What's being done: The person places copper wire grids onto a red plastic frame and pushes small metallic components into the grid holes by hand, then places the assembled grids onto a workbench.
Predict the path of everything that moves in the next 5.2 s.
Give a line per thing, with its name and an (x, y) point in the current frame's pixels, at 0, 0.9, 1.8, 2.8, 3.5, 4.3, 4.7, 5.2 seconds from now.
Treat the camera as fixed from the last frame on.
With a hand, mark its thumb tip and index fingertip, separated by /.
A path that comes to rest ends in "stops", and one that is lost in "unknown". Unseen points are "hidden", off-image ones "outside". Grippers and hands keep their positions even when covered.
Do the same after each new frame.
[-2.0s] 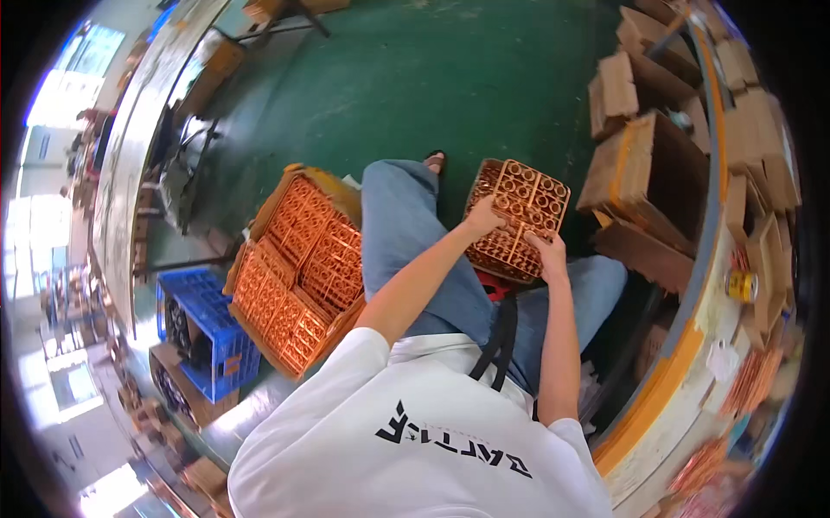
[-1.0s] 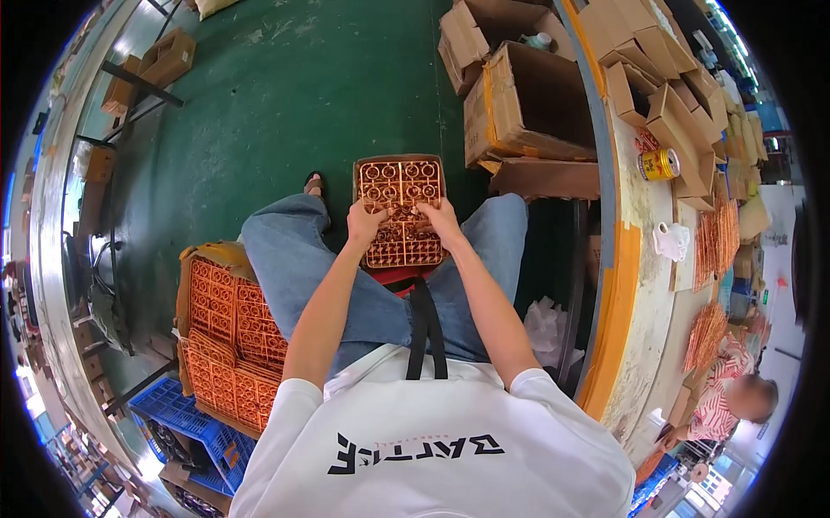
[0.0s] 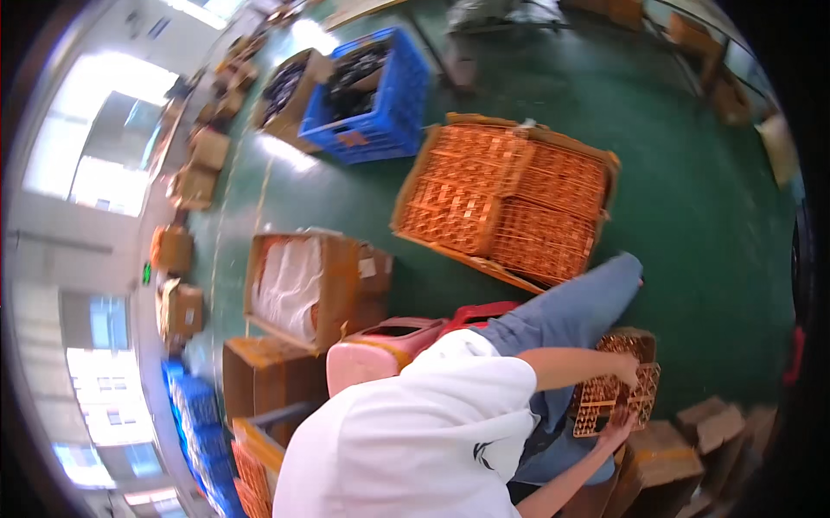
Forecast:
copper-colored ring grid: (615, 399) (600, 394) (590, 392) (584, 372) (590, 369) (625, 391) (631, 468) outside
left hand: (630, 391)/(628, 375) (625, 390)/(627, 378) (627, 382)/(628, 376) (631, 373)/(629, 364) (638, 346)/(636, 349) (660, 359)/(648, 371) (634, 375)/(628, 374) (623, 352)/(630, 349)
right hand: (636, 417)/(632, 410) (624, 414)/(624, 407) (623, 412)/(624, 409) (620, 395)/(623, 390) (619, 397)/(614, 390) (607, 430)/(606, 422) (566, 512)/(567, 503) outside

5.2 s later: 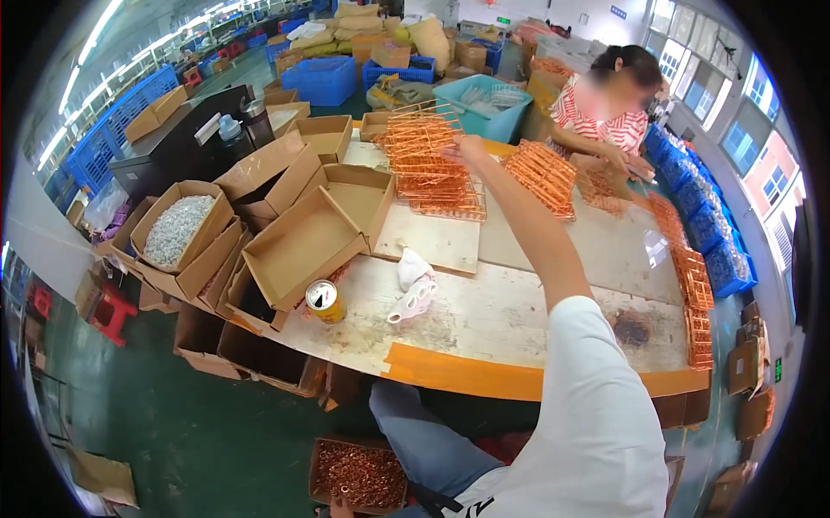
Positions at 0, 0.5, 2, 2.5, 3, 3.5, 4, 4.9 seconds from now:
copper-colored ring grid: (423, 136) (434, 151) stops
copper-colored ring grid: hidden (709, 334) (375, 504) (341, 509) (350, 492) (345, 495) (355, 505) (366, 495)
left hand: (346, 495)/(338, 490) (366, 483)/(363, 479) (393, 510)/(371, 501) (354, 507)/(342, 511) (358, 499)/(349, 500) (344, 504)/(342, 498) (349, 506)/(346, 502) (362, 498)/(358, 498)
right hand: (459, 133)/(455, 139) (625, 279)/(631, 268) (404, 481)/(392, 472) (350, 490)/(347, 485) (360, 480)/(361, 480) (358, 479)/(354, 480) (350, 481)/(347, 479) (365, 480)/(364, 474)

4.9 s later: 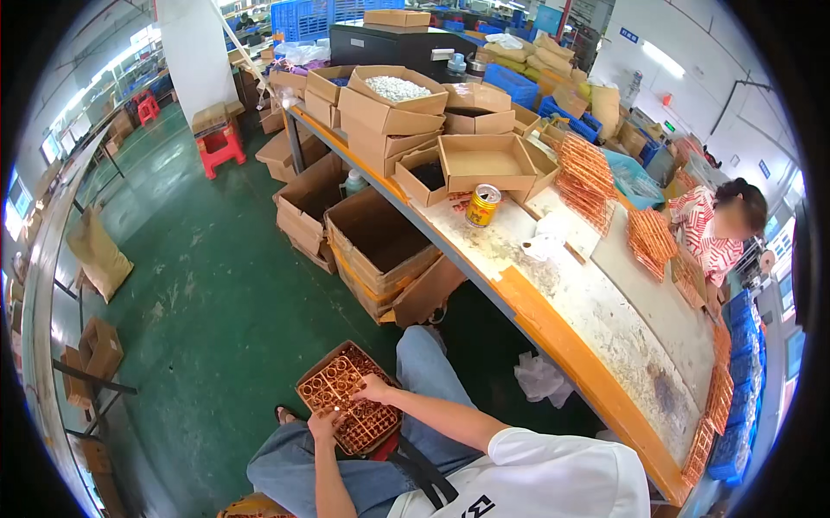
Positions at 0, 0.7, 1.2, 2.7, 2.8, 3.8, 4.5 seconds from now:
copper-colored ring grid: (348, 404) (351, 411) (345, 407) (356, 411) (355, 412) (357, 424) (370, 431)
left hand: (333, 411)/(329, 409) (326, 411)/(327, 411) (314, 409)/(324, 407) (330, 406)/(322, 403) (329, 407)/(322, 405) (321, 404)/(325, 412) (330, 408)/(331, 405)
right hand: (352, 396)/(354, 391) (354, 398)/(350, 400) (351, 383)/(353, 384) (356, 392)/(347, 389) (354, 392)/(346, 390) (348, 379)/(345, 380) (351, 394)/(349, 395)

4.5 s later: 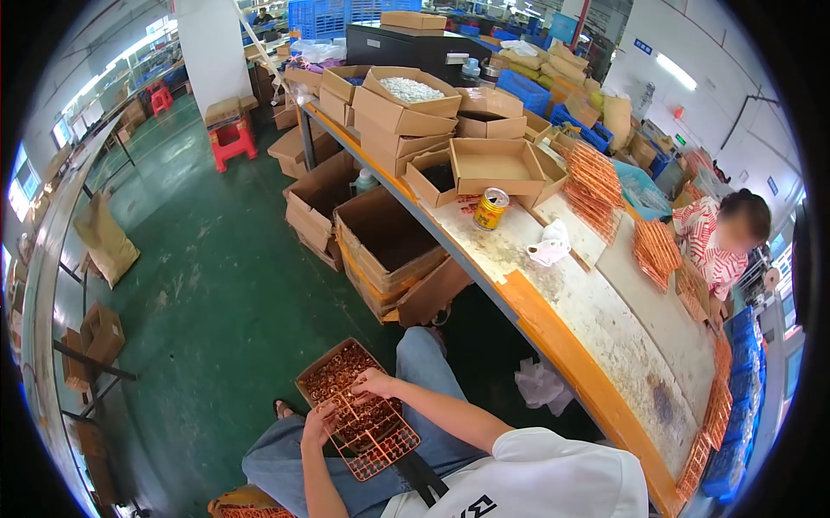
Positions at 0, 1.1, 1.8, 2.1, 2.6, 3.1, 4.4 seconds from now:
copper-colored ring grid: (367, 429) (374, 422) (389, 407) (382, 399) (379, 405) (400, 369) (645, 236)
copper-colored ring grid: hidden hidden hidden hidden hidden (718, 419) (678, 459)
left hand: (328, 404)/(330, 401) (338, 398)/(335, 397) (338, 396)/(340, 398) (328, 396)/(329, 397) (331, 391)/(340, 388) (327, 377)/(351, 369) (382, 335)/(379, 338)
right hand: (350, 390)/(349, 391) (368, 384)/(361, 385) (359, 373)/(353, 372) (372, 389)/(372, 391) (375, 398)/(374, 400) (473, 379)/(465, 371) (676, 463)/(690, 463)

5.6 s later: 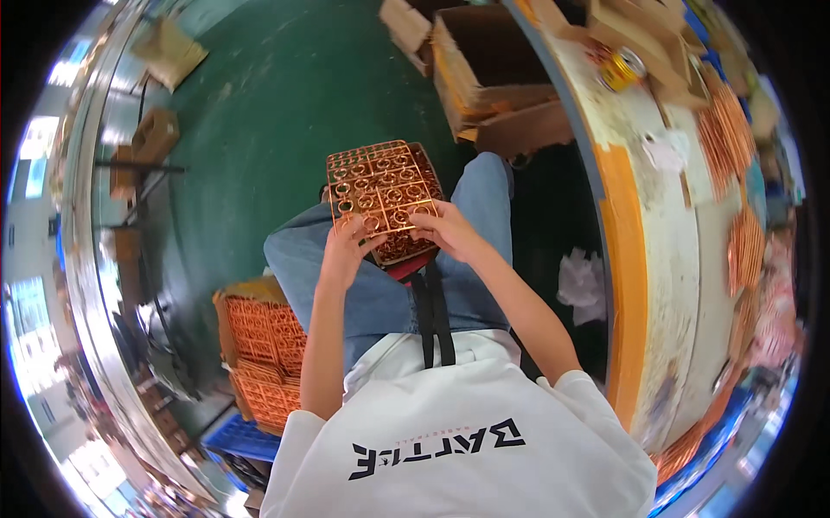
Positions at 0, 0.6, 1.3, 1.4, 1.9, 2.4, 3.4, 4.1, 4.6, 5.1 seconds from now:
copper-colored ring grid: (381, 189) (358, 179) (375, 179) (375, 182) (369, 183) (360, 194) (355, 192) (370, 200) (379, 204) (368, 211)
left hand: (362, 229)/(362, 219) (363, 213)/(356, 210) (373, 221)/(370, 211) (369, 222)/(369, 212) (370, 219)/(367, 211) (356, 211)/(358, 205) (356, 212)/(354, 209) (371, 213)/(364, 208) (368, 222)/(368, 213) (357, 212)/(357, 202)
right hand: (410, 227)/(408, 220) (386, 203)/(390, 202) (402, 212)/(403, 209) (402, 211)/(402, 208) (397, 211)/(393, 212) (393, 216)/(397, 212) (407, 209)/(410, 204) (399, 200)/(401, 202) (405, 217)/(402, 209) (398, 204)/(394, 203)

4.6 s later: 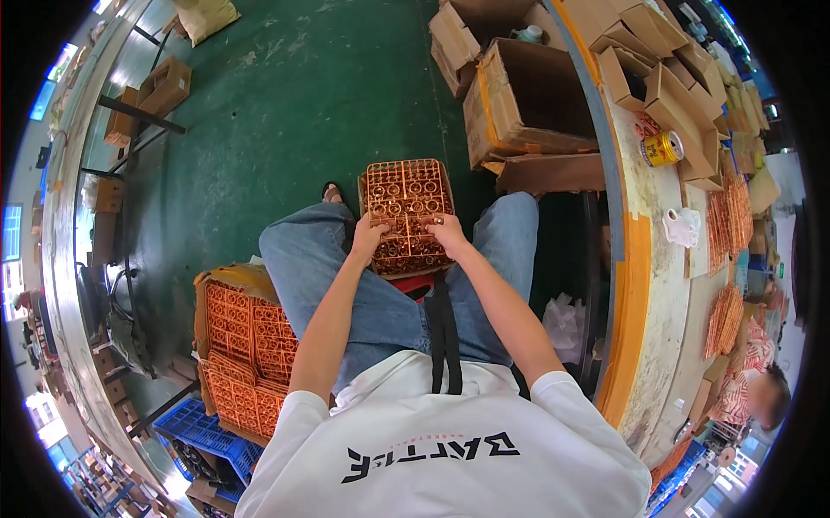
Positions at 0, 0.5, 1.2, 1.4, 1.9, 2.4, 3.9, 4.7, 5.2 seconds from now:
copper-colored ring grid: (409, 211) (403, 216) (408, 223) (406, 225) (410, 224) (410, 230) (395, 244) (407, 242) (471, 224)
left hand: (386, 226)/(387, 217) (383, 213)/(382, 203) (395, 220)/(386, 212) (396, 228)/(388, 215) (396, 228)/(391, 219) (386, 227)/(387, 228) (377, 224)/(374, 219) (378, 230)/(379, 223) (361, 196)/(374, 208)
right hand: (425, 229)/(421, 220) (426, 215)/(420, 212) (421, 222)/(421, 220) (423, 218)/(426, 220) (425, 226)/(422, 222) (434, 203)/(432, 202) (409, 225)/(406, 226) (431, 239)/(428, 239) (502, 238)/(498, 226)

